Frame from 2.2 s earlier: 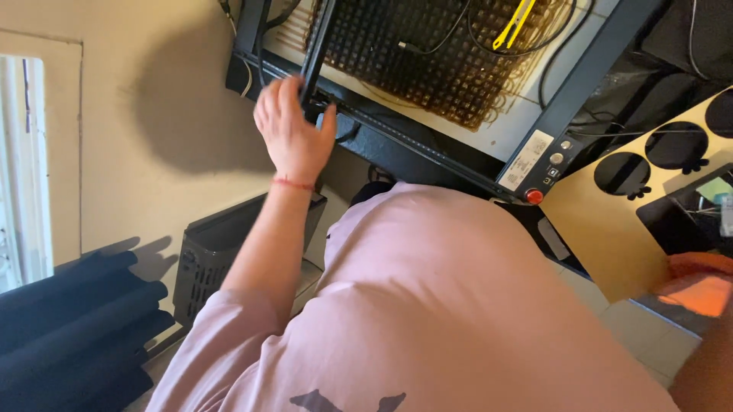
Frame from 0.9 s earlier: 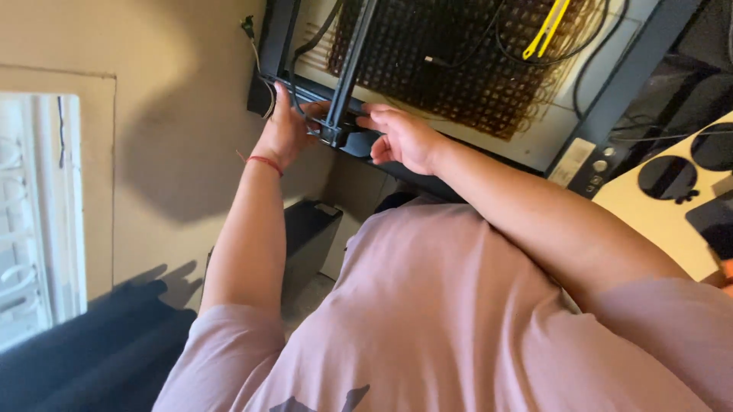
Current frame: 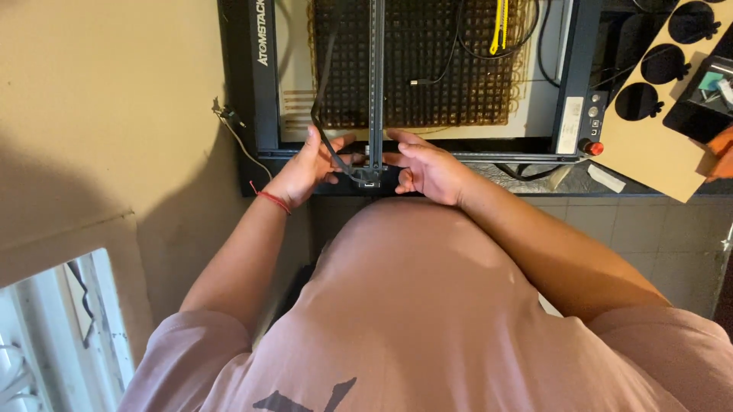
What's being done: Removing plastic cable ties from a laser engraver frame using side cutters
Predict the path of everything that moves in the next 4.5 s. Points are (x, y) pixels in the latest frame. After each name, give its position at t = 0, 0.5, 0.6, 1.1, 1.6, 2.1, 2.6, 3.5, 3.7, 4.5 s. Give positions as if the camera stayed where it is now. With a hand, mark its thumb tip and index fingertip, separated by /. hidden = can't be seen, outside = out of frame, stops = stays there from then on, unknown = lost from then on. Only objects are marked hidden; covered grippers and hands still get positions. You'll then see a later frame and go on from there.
black Atomstack laser engraver frame: (418, 51) (422, 44) (422, 44) (437, 18) (445, 17) outside outside (439, 7) (455, 4) outside
left hand: (312, 128)/(353, 138) (296, 143)/(339, 141) (284, 167)/(313, 164) (447, 171)/(442, 173) (440, 140)/(442, 151) (454, 122)/(456, 132) (365, 74)/(380, 103) (295, 7)/(287, 27) outside outside
right hand: (399, 148)/(388, 131) (400, 151)/(396, 117) (432, 121)/(426, 85) outside outside unknown

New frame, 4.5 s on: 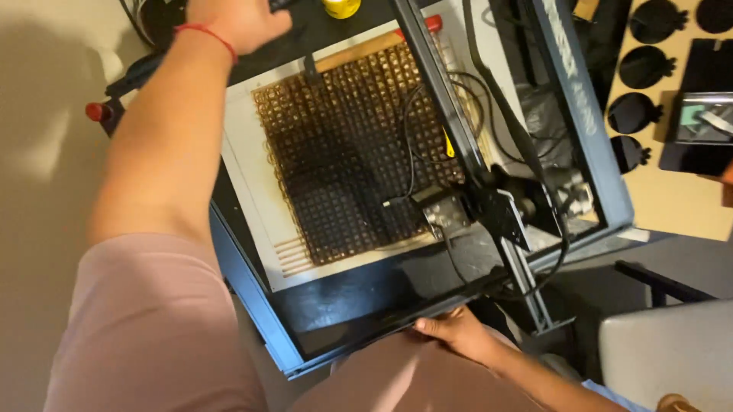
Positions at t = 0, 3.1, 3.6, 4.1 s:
black Atomstack laser engraver frame: (389, 154) (395, 157) (402, 159) (398, 197)
left hand: (285, 13)/(258, 17) (246, 205)/(236, 192) (253, 204)/(240, 195) (259, 219)/(234, 198)
right hand: (416, 322)/(415, 319) (537, 123)/(534, 134) (545, 120)/(543, 125) (662, 196)/(650, 192)

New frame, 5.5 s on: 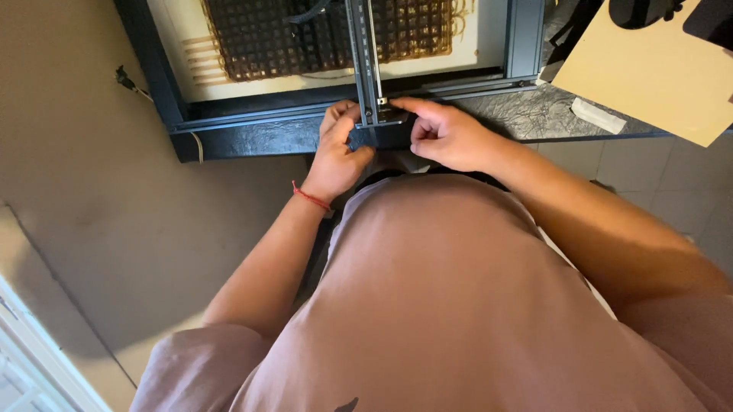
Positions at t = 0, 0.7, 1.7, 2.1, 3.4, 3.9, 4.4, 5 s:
left hand: (366, 149)/(371, 110) (341, 142)/(342, 110) (387, 227)/(374, 214) (356, 248)/(351, 236) (353, 217)/(346, 208) (351, 227)/(341, 219) (348, 235)/(340, 228) (354, 214)/(348, 204)
right hand: (414, 148)/(394, 103) (478, 143)/(466, 101) outside outside (651, 161)/(660, 138) (578, 175)/(565, 155) (561, 161)/(556, 156) (526, 188)/(515, 175)

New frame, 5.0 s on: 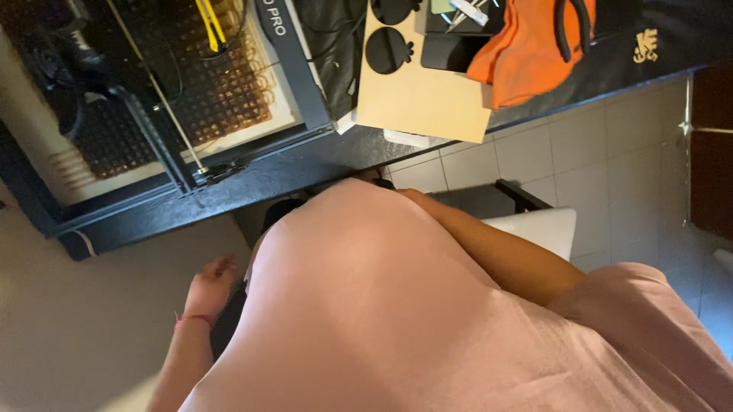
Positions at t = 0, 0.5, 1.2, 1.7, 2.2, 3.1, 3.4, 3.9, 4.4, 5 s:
black-handled side cutters: (570, 21) (570, 21) (570, 21) (570, 21) (572, 19) (576, 16) (594, 10) hidden hidden hidden
left hand: (233, 268)/(232, 260) (226, 260)/(231, 249) (239, 256)/(237, 245) (242, 255)/(239, 243) (246, 252)/(243, 240) (248, 277)/(251, 272) (245, 278)/(243, 268) (240, 281)/(239, 270) (248, 289)/(247, 277) (208, 270)/(211, 258)
right hand: (390, 206)/(382, 198) (381, 209)/(369, 205) (394, 186)/(396, 190) (432, 176)/(430, 180) (491, 132)/(512, 107) (566, 40)/outside (591, 23)/(607, 1) (567, 6)/(559, 13) (582, 13)/(585, 20) (361, 174)/(351, 160)

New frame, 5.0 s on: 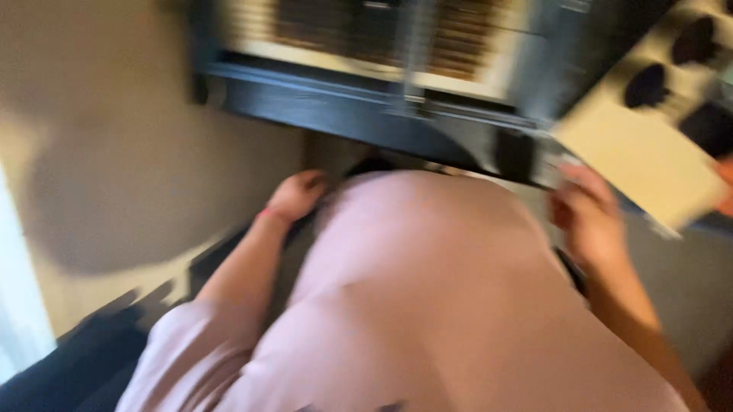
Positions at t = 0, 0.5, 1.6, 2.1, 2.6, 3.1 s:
small metal hex key: hidden (500, 173) (474, 182) (470, 178) (457, 165) (442, 128)
left hand: (322, 187)/(324, 176) (221, 99)/(204, 73) (208, 71)/(207, 55) (364, 128)/(382, 103) (363, 126)/(373, 99) (392, 135)/(405, 98)
right hand: (562, 192)/(562, 174) (497, 179)/(495, 171) (474, 194)/(468, 185) (468, 186)/(466, 176) (454, 165)/(449, 148) (438, 144)/(427, 105)

